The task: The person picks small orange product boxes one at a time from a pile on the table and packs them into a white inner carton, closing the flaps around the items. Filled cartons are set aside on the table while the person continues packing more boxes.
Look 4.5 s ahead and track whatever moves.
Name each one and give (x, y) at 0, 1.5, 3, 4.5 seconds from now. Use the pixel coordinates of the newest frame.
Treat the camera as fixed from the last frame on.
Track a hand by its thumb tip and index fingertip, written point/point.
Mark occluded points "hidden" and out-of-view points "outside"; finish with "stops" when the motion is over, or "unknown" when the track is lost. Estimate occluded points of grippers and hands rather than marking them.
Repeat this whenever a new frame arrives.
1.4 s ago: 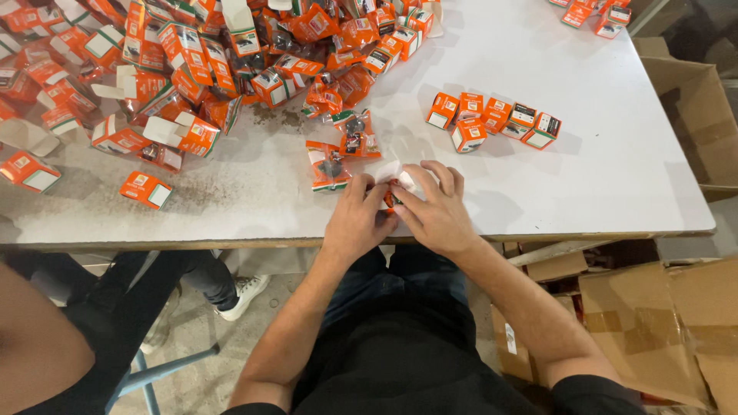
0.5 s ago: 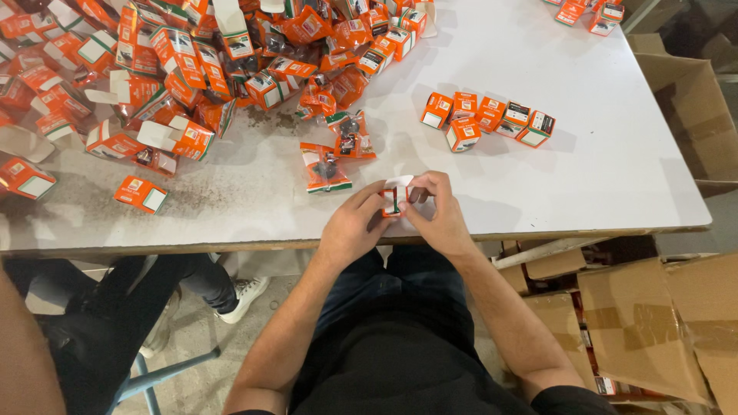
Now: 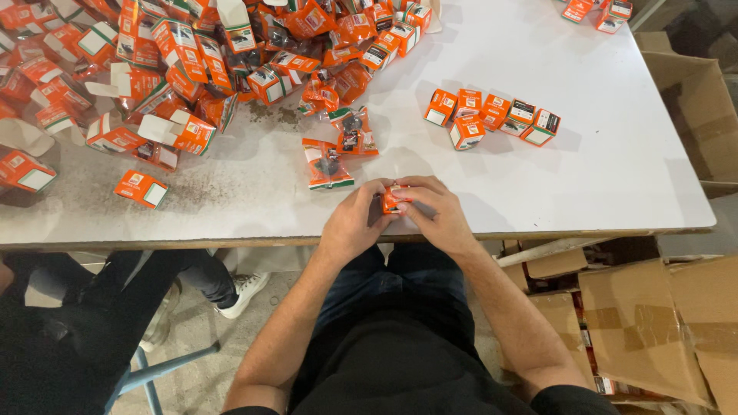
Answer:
small orange carton: (395, 201) (459, 116) stops
small orange carton: (270, 85) (304, 138) (389, 198) (404, 195)
orange plastic packet: (327, 164) hidden (420, 210) (401, 193)
left hand: (396, 217)/(382, 187) (313, 160)/(299, 118) (395, 215)/(385, 180) (393, 218)/(395, 201)
right hand: (402, 208)/(395, 192) (362, 243)/(361, 210) (417, 223)/(430, 194) (409, 219)/(405, 194)

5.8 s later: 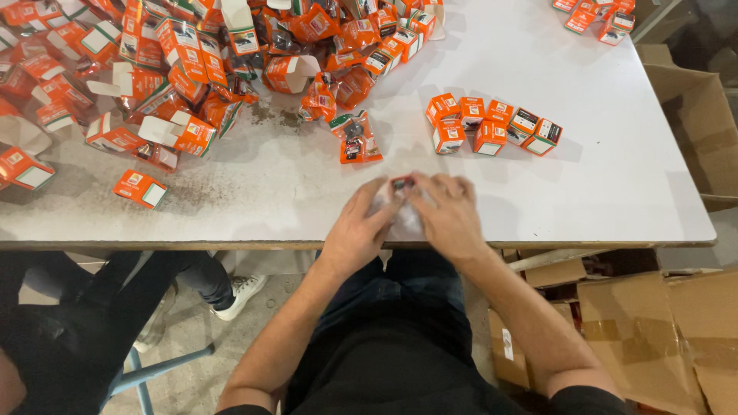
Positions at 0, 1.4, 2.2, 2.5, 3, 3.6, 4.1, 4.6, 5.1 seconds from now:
small orange carton: (402, 190) (432, 130) stops
small orange carton: (289, 74) (388, 204) (393, 202) (389, 207) (391, 208) (395, 205) (398, 202) (397, 207) (400, 211)
orange plastic packet: (356, 138) (421, 204) (426, 217) (407, 207) (392, 207) (393, 206) hidden hidden hidden
left hand: (390, 224)/(392, 207) (377, 223)/(377, 198) (394, 220)/(383, 190) (392, 228)/(388, 188) (390, 228)/(390, 193) (389, 222)/(388, 199) (390, 228)/(397, 206) (386, 228)/(390, 210) (389, 226)/(381, 201)
right hand: (423, 208)/(412, 193) (404, 202)/(415, 178) (429, 231)/(433, 201) (414, 224)/(421, 206) (411, 214)/(398, 201) (399, 218)/(400, 196) (404, 221)/(406, 195) (405, 208)/(402, 191) (399, 217)/(396, 200)

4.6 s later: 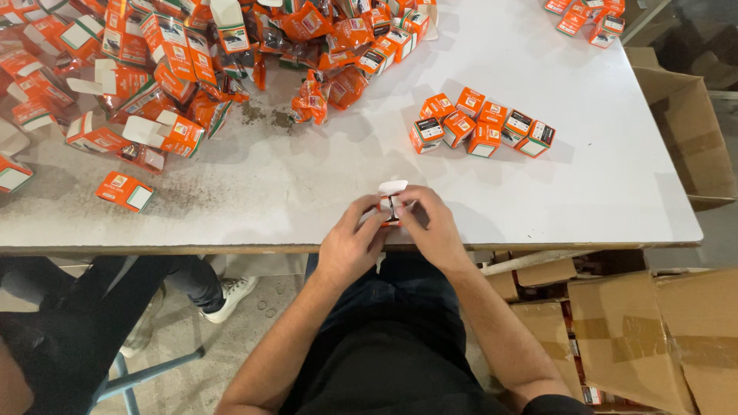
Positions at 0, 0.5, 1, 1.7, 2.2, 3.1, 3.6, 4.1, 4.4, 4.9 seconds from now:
small orange carton: (392, 209) (395, 214) (395, 200) (461, 149) stops
small orange carton: (375, 58) (375, 58) (375, 58) (375, 58) (415, 71) (390, 201) (394, 203) (381, 202) (390, 202) (394, 201)
orange plastic packet: hidden hidden hidden (383, 195) (429, 185) (429, 198) (441, 215) (385, 198) (390, 205) (398, 205)
left hand: (381, 231)/(386, 213) (384, 229)/(376, 204) (380, 223)/(384, 203) (372, 79)/(377, 50) (403, 57)/(412, 42) (381, 201)/(374, 195) (393, 226)/(387, 189) (388, 221)/(379, 180) (390, 224)/(386, 194) (390, 222)/(391, 196)
right hand: (400, 210)/(398, 193) (394, 220)/(391, 203) (411, 217)/(401, 200) (378, 204)/(385, 186) (422, 179)/(414, 169) (412, 190)/(415, 185) (426, 224)/(446, 194) (391, 214)/(392, 197) (396, 212)/(396, 194) (407, 222)/(396, 196)

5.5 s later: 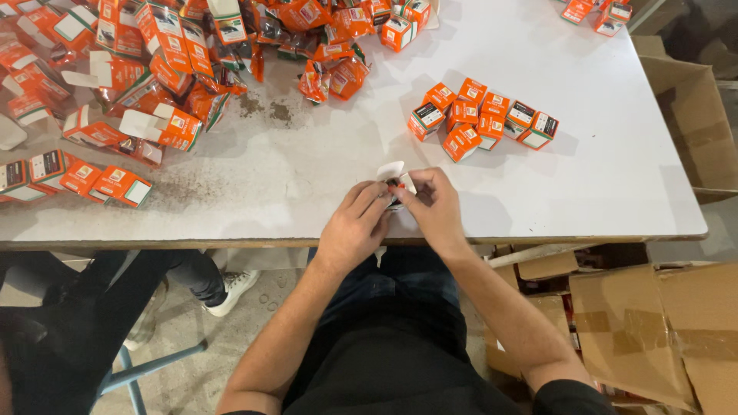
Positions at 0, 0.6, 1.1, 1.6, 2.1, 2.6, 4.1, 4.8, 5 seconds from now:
small orange carton: (397, 190) (390, 196) (390, 198) (393, 195) (437, 123) stops
orange plastic packet: (314, 82) (314, 82) (314, 82) (314, 82) (367, 131) (388, 190) (416, 226) (415, 196) (390, 187)
left hand: (384, 214)/(388, 196) (384, 216)/(378, 202) (384, 215)/(376, 189) (387, 223)/(390, 209) (378, 133)/(379, 116) (428, 2)/outside (370, 192)/(360, 189) (397, 222)/(384, 180) (390, 216)/(382, 175)
right hand: (398, 191)/(406, 177) (394, 201)/(389, 179) (395, 209)/(388, 190) (409, 220)/(395, 193) (386, 185)/(394, 145) (385, 191)/(383, 170) (403, 186)/(402, 179) (413, 211)/(432, 186) (381, 209)/(387, 188)

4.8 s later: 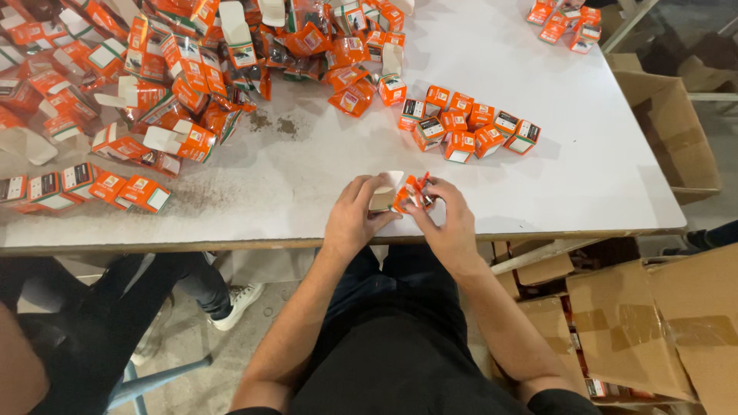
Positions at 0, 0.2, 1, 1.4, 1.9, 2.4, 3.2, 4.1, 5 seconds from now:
small orange carton: (384, 195) (384, 189) (388, 192) (384, 194) (388, 198) (386, 200) (449, 122) stops
small orange carton: hidden hidden hidden hidden hidden hidden (358, 72) (384, 216) (402, 199)
orange plastic packet: (412, 194) (389, 187) (389, 194) hidden hidden hidden hidden hidden hidden
orange plastic packet: (352, 98) (352, 98) (352, 98) (352, 98) (352, 98) (352, 98) hidden (432, 203) (434, 201)
left hand: (396, 218)/(383, 180) (390, 214)/(382, 177) (383, 216)/(384, 194) (389, 214)/(386, 200) (383, 212)/(371, 197) (378, 218)/(384, 206) (367, 96)/(351, 48) (391, 239)/(396, 204) (385, 218)/(403, 197)
right hand: (410, 207)/(426, 185) (382, 207)/(386, 188) (389, 213)/(391, 187) (396, 209)/(393, 192) (391, 209)/(387, 191) (396, 218)/(388, 202) (384, 127)/(381, 117) (413, 214)/(424, 207) (416, 191)/(416, 184)

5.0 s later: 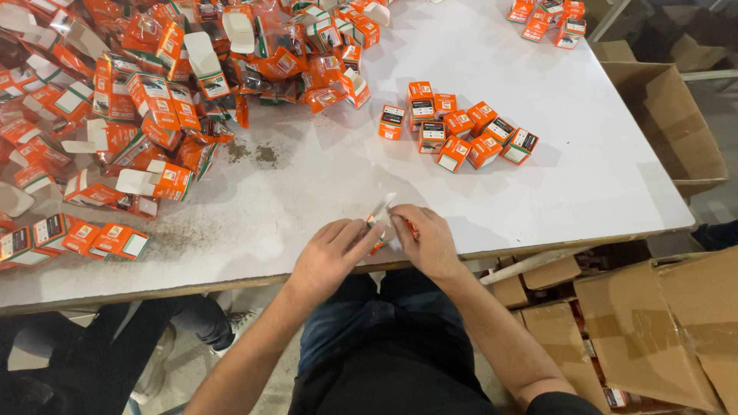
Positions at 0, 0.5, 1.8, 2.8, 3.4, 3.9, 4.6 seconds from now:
small orange carton: (378, 228) (369, 230) (371, 227) (378, 227) (378, 227) (375, 233) (423, 154)
orange plastic packet: (411, 229) (399, 223) (407, 233) (373, 226) hidden hidden hidden
left hand: (360, 251)/(376, 228) (349, 246)/(353, 229) (370, 250)/(362, 211) (370, 255)/(371, 231) (372, 252)/(364, 238) (367, 251)/(365, 233) (340, 113)/(342, 83)
right hand: (393, 217)/(393, 209) (387, 216)/(389, 210) (395, 249)/(422, 219) (381, 248)/(381, 223) (379, 235)/(387, 212) (378, 243)/(373, 228) (389, 208)/(386, 187)

